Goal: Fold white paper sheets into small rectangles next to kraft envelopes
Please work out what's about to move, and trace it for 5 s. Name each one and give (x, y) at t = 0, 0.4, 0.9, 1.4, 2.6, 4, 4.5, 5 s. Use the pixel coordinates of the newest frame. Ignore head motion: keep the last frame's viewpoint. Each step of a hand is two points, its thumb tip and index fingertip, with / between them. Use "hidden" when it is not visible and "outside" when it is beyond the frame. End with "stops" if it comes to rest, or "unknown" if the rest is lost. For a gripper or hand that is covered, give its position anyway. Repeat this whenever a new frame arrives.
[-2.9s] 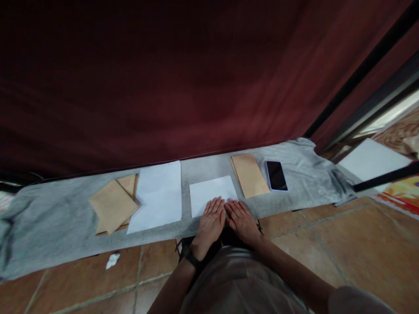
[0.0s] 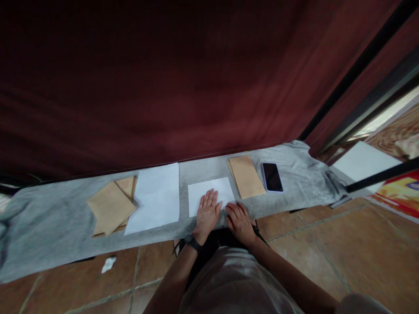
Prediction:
folded white paper sheet: (211, 196) (211, 196) (211, 196) (211, 197) (211, 196) (195, 191) (210, 186) (214, 206)
left hand: (220, 205)/(217, 192) (207, 212)/(202, 199) (214, 220)/(212, 208) (215, 220)/(214, 206) (206, 222)/(200, 209) (194, 204)/(197, 201) (197, 197)/(203, 192) (199, 219)/(212, 212)
right hand: (229, 219)/(224, 208) (229, 218)/(224, 209) (212, 207)/(209, 198) (212, 193)/(215, 182) (228, 211)/(229, 198) (224, 206)/(221, 205) (229, 195)/(229, 184) (237, 217)/(227, 209)

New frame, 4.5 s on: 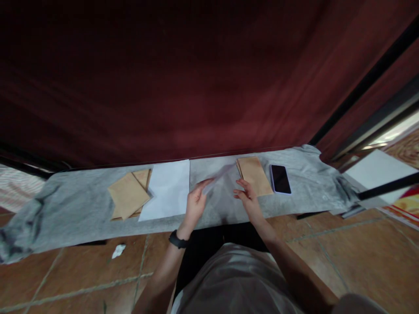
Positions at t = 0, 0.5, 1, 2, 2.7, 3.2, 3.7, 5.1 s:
folded white paper sheet: (220, 181) (221, 201) (220, 200) (219, 201) (218, 197) (217, 193) stops
left hand: (208, 189)/(213, 185) (207, 212)/(220, 207) (205, 220)/(216, 210) (209, 222)/(213, 219) (206, 208)/(207, 211) (205, 199)/(205, 202) (205, 197)/(204, 199) (205, 192)/(202, 191)
right hand: (237, 191)/(237, 181) (243, 214)/(234, 205) (243, 216)/(231, 211) (236, 212)/(233, 211) (235, 203)/(235, 206) (233, 196)/(234, 189) (231, 193)/(232, 188) (229, 188)/(230, 182)

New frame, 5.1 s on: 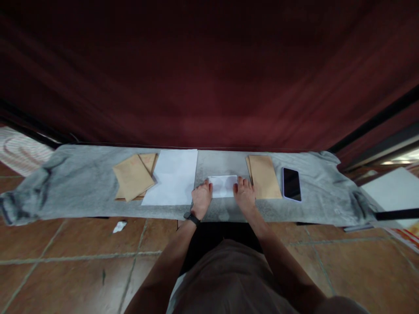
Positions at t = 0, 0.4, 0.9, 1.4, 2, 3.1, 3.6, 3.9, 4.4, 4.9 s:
left hand: (210, 185)/(207, 184) (211, 184)/(208, 183) (209, 188)/(210, 185) (209, 188)/(211, 185) (209, 184)/(207, 184) (208, 184)/(206, 183) (224, 195)/(221, 184) (223, 195)/(221, 184) (222, 196)/(222, 183) (237, 197)/(237, 185)
right hand: (236, 185)/(238, 179) (226, 192)/(226, 183) (227, 190)/(227, 182) (227, 190)/(228, 182) (226, 189)/(226, 180) (224, 190)/(225, 179) (226, 189)/(225, 179) (230, 192)/(228, 182) (228, 204)/(226, 194) (231, 206)/(227, 194)

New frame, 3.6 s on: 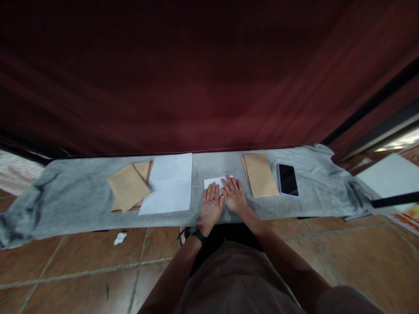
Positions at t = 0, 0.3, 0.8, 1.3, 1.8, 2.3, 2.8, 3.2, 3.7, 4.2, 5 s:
left hand: (222, 197)/(218, 186) (221, 197)/(218, 186) (220, 198)/(219, 185) (235, 198)/(234, 186) (219, 194)/(214, 183) (215, 195)/(209, 183) (220, 195)/(209, 183) (219, 195)/(209, 183) (217, 195)/(209, 183) (230, 208)/(226, 192) (227, 209)/(221, 194)
right hand: (224, 191)/(222, 181) (227, 193)/(225, 184) (226, 206)/(223, 195) (230, 207)/(224, 196) (227, 205)/(224, 195) (222, 201)/(220, 189) (226, 189)/(223, 180) (226, 187)/(225, 176) (230, 204)/(229, 191) (231, 204)/(228, 192) (233, 205)/(231, 195)

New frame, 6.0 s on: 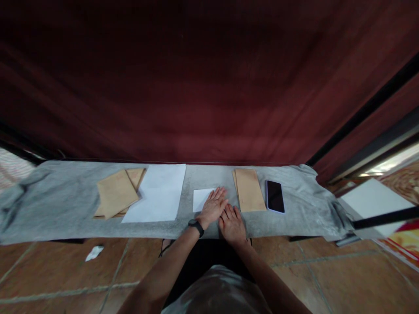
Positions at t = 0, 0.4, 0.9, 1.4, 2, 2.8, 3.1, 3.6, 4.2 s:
left hand: (225, 201)/(225, 193) (222, 200)/(220, 189) (203, 209)/(199, 197) (202, 211)/(198, 198) (202, 210)/(198, 198) (202, 210)/(198, 198) (202, 211)/(198, 198) (215, 209)/(214, 198) (207, 203)/(202, 192)
right hand: (220, 218)/(219, 208) (220, 218)/(219, 207) (220, 218)/(219, 207) (211, 223)/(210, 211) (213, 220)/(210, 208) (214, 198)/(214, 188) (209, 217)/(209, 203) (213, 219)/(212, 206) (213, 219)/(213, 205)

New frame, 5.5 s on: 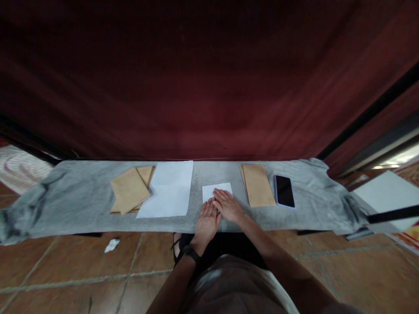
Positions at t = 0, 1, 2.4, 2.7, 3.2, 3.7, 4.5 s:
folded white paper sheet: (217, 194) (218, 194) (220, 194) (227, 187) (220, 198) stops
left hand: (219, 214)/(218, 203) (217, 214)/(215, 201) (215, 202)/(213, 195) (214, 199)/(211, 193) (210, 205)/(206, 191) (216, 207)/(217, 196) (206, 212)/(217, 205)
right hand: (215, 203)/(213, 194) (226, 213)/(228, 200) (227, 210)/(227, 197) (232, 198)/(225, 196) (229, 210)/(224, 211) (229, 216)/(226, 205) (228, 214)/(228, 202)

